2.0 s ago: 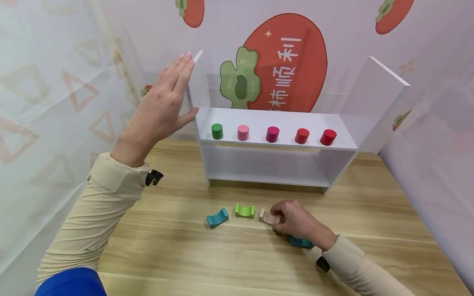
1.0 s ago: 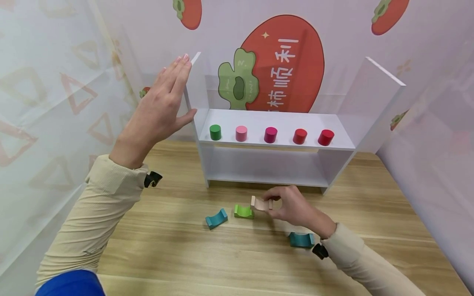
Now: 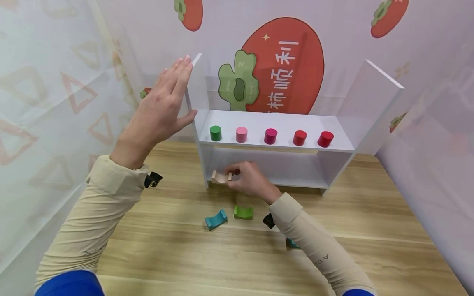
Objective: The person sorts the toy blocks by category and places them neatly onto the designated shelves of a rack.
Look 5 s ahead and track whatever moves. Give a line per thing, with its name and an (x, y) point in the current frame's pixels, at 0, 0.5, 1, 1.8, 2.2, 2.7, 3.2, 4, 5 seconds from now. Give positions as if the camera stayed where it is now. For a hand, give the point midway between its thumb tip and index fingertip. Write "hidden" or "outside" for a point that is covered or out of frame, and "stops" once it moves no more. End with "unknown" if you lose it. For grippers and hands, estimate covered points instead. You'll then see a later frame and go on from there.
lime green arch block: (243, 213) (243, 213) (243, 213) (243, 213) (243, 213) (243, 213) (244, 212) (241, 204) (244, 175)
right hand: (225, 180) (222, 174) (221, 174) (229, 177) (242, 198) (249, 213) (249, 215) (249, 206) (251, 177)

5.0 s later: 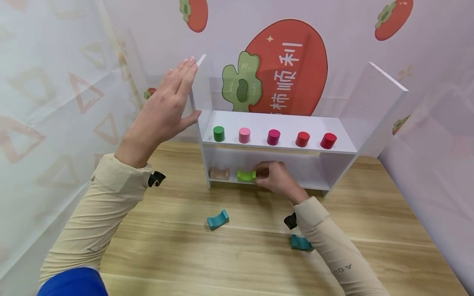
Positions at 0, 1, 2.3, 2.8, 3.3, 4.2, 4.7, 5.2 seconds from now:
teal arch block: (218, 220) (218, 220) (218, 220) (218, 220) (218, 219) (234, 206) (257, 189) (270, 178)
right hand: (253, 177) (253, 176) (226, 207) (224, 215) (224, 218) (241, 206) (265, 190) (278, 179)

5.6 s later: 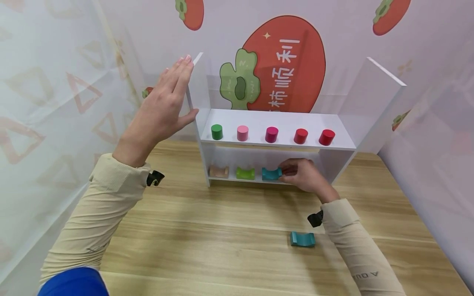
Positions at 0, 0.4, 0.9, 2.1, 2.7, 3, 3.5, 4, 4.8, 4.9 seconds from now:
teal arch block: (303, 239) (303, 239) (303, 239) (303, 239) (303, 239) (303, 240) (300, 232) (301, 211) (300, 180) (299, 179)
right hand: (280, 174) (279, 175) (279, 175) (305, 217) (309, 241) (308, 243) (307, 232) (309, 213) (308, 183) (307, 181)

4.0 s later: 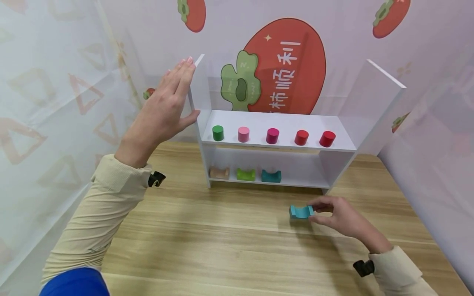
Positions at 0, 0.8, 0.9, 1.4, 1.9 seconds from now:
teal arch block: (301, 212) (301, 181) (300, 180) stops
right hand: (310, 214) (309, 184) (308, 182) stops

